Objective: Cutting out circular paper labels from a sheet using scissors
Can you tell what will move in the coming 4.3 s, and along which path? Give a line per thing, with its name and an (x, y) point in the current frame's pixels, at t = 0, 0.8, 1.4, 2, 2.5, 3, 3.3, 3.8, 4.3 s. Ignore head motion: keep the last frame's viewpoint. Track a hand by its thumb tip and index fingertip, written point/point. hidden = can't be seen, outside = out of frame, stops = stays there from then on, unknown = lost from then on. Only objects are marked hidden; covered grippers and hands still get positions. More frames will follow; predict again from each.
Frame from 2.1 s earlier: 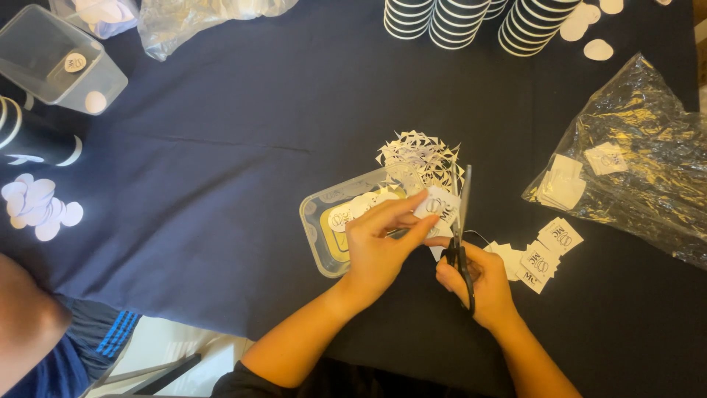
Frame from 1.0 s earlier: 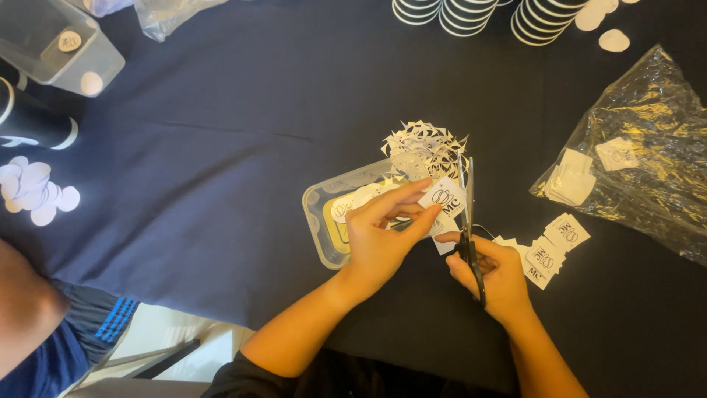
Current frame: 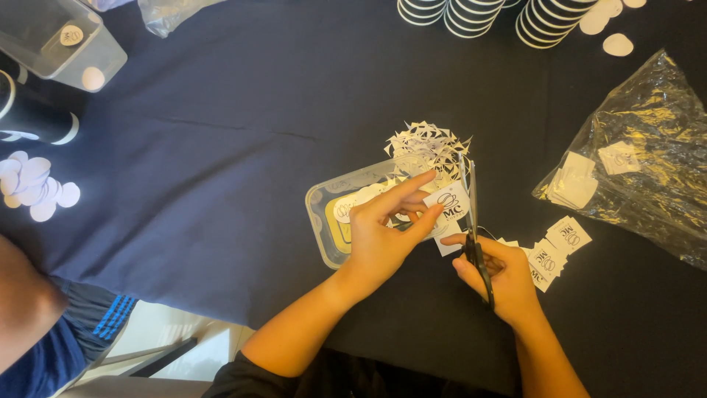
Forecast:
black-handled scissors: (473, 234) (473, 233) (476, 231) (492, 224) (483, 232) (467, 242) (466, 248) stops
white paper label with MC logo: (447, 205) (449, 207) (434, 198) (417, 179) (441, 191) (434, 187) (452, 208) (458, 218) (457, 217)
left hand: (437, 207)/(432, 174) (440, 209)/(445, 193) (424, 197)/(431, 183) (410, 189)/(409, 161) (431, 202)/(422, 175) (425, 201)/(428, 186) (446, 216)/(446, 203) (449, 225)/(449, 212) (449, 224)/(448, 210)
right hand: (453, 262)/(450, 245) (454, 261)/(450, 252) (453, 256)/(440, 244) (472, 237)/(455, 234) (463, 256)/(451, 245) (446, 269)/(440, 260) (444, 275)/(441, 265) (452, 276)/(445, 263) (449, 278)/(442, 259)

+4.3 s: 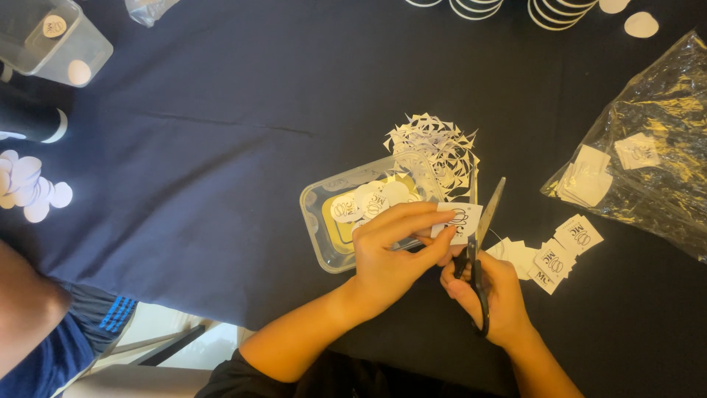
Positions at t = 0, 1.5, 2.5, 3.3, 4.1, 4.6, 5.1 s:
white paper label with MC logo: (458, 221) (452, 220) (448, 209) (452, 214) stops
left hand: (451, 229)/(449, 215) (446, 227)/(444, 212) (440, 221)/(422, 188) (442, 222)/(432, 193) (442, 223)/(443, 205) (449, 232)/(437, 200) (449, 231)/(449, 207)

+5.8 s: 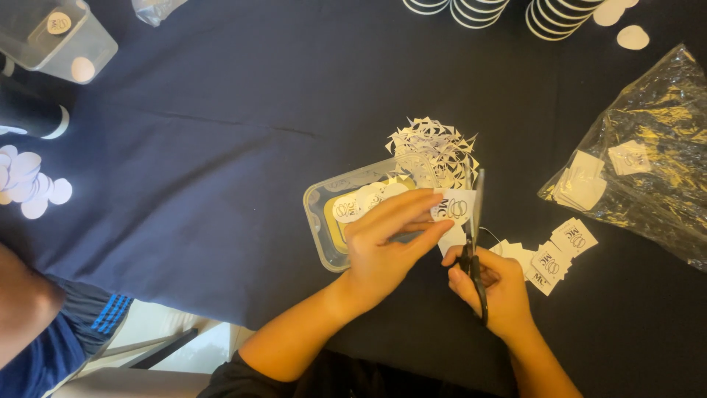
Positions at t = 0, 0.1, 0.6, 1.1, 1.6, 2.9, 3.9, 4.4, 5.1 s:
black-handled scissors: (471, 244) (473, 244) (478, 244) (478, 243) (478, 242) (478, 242) (482, 243) stops
white paper label with MC logo: (454, 207) (459, 208) (463, 214) (460, 212) (456, 208) (459, 206) (459, 208) (464, 219) (460, 216)
left hand: (448, 224)/(439, 197) (449, 224)/(444, 202) (452, 226)/(449, 205) (448, 222)/(448, 201) (444, 219)/(438, 186) (450, 227)/(443, 195) (444, 217)/(448, 198) (448, 222)/(454, 209) (443, 216)/(446, 195)
right hand: (448, 270)/(446, 267) (449, 269)/(443, 264) (452, 271)/(449, 262) (453, 270)/(449, 265) (454, 270)/(453, 268) (452, 267)/(449, 264) (461, 270)/(457, 266) stops

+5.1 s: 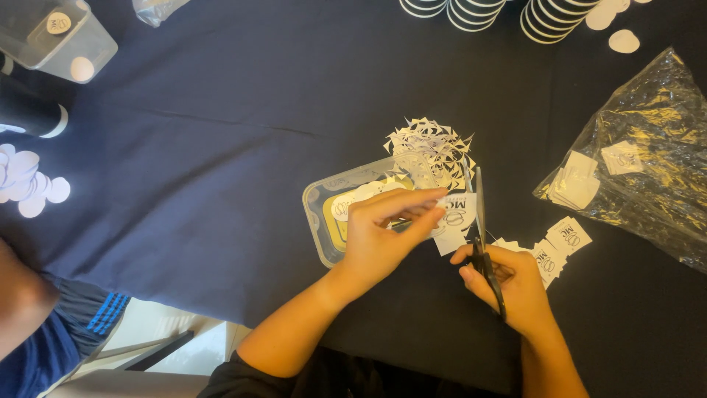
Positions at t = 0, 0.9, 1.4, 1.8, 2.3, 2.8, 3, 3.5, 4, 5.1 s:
left hand: (441, 213)/(444, 192) (451, 226)/(442, 208) (447, 223)/(441, 205) (448, 225)/(440, 207) (446, 221)/(439, 203) (442, 219)/(438, 200) (437, 214)/(437, 197) (442, 219)/(444, 206) stops
right hand: (459, 270)/(456, 268) (451, 265)/(442, 260) (451, 271)/(443, 262) (452, 269)/(444, 262) (457, 268)/(452, 265) (459, 270)/(456, 269) (458, 270)/(456, 271) (455, 272)/(450, 265) stops

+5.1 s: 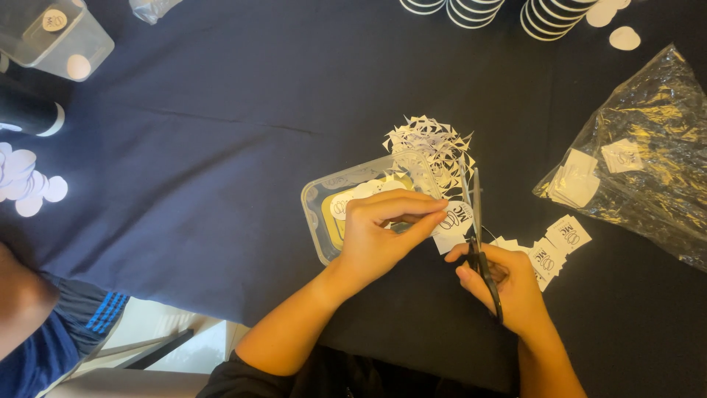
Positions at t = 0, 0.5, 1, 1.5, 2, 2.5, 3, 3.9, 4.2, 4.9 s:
black-handled scissors: (477, 244) (476, 239) (492, 224) (482, 212) (485, 216) (495, 215) (430, 250) (528, 241) (517, 209) (459, 237)
white paper label with MC logo: (454, 217) (449, 215) (440, 204) (407, 204) (407, 205) hidden hidden hidden hidden hidden
white paper label with MC logo: (449, 241) (449, 241) (449, 241) (449, 241) (459, 229) (410, 263) (410, 263) (471, 248) (466, 219) (427, 194)
shallow clear plastic tub of cut labels: (367, 210) (367, 210) (367, 210) (367, 210) (367, 210) (367, 210) (358, 210) (383, 221) stops
left hand: (443, 216)/(444, 206) (439, 212)/(441, 200) (432, 201)/(432, 184) (397, 195)/(403, 186) (424, 194)/(428, 184) (443, 214)/(444, 206) (417, 228)/(413, 214) (459, 246)/(465, 230) (451, 221)/(462, 213) (432, 204)/(418, 163)
right hand: (455, 270)/(450, 265) (459, 268)/(455, 269) (485, 244)/(472, 235) (436, 253)/(478, 221) (461, 250)/(480, 223) (440, 251)/(476, 230) (409, 271)/(439, 248) (476, 237)/(515, 229) (482, 239)/(502, 220) (443, 281)/(430, 236)

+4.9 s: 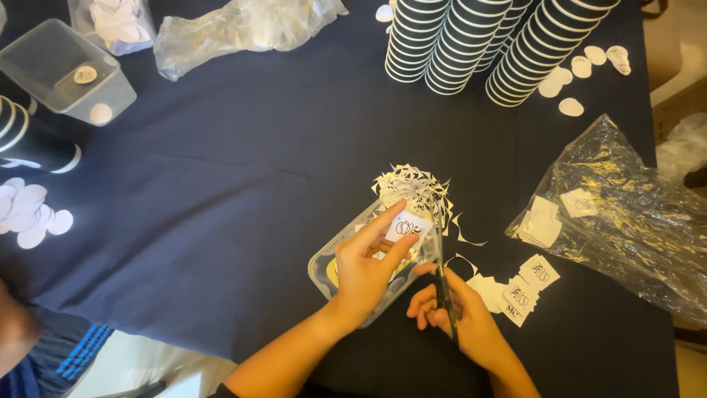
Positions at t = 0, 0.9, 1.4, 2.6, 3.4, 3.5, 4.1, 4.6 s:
white paper label with MC logo: (409, 230) (430, 246) (428, 244) (425, 243) (421, 236) (424, 238) (426, 243) (429, 246)
left hand: (414, 240)/(402, 204) (425, 251)/(418, 224) (425, 251)/(418, 222) (425, 249)/(417, 219) (418, 241)/(409, 217) (419, 244)/(412, 220) (422, 246)/(418, 223) (422, 247)/(420, 235)
right hand: (425, 311)/(414, 271) (430, 311)/(418, 281) (426, 301)/(422, 286) (425, 298)/(417, 287) (429, 297)/(425, 289) (429, 297)/(422, 287) (432, 297)/(427, 293) (429, 298)/(421, 289)

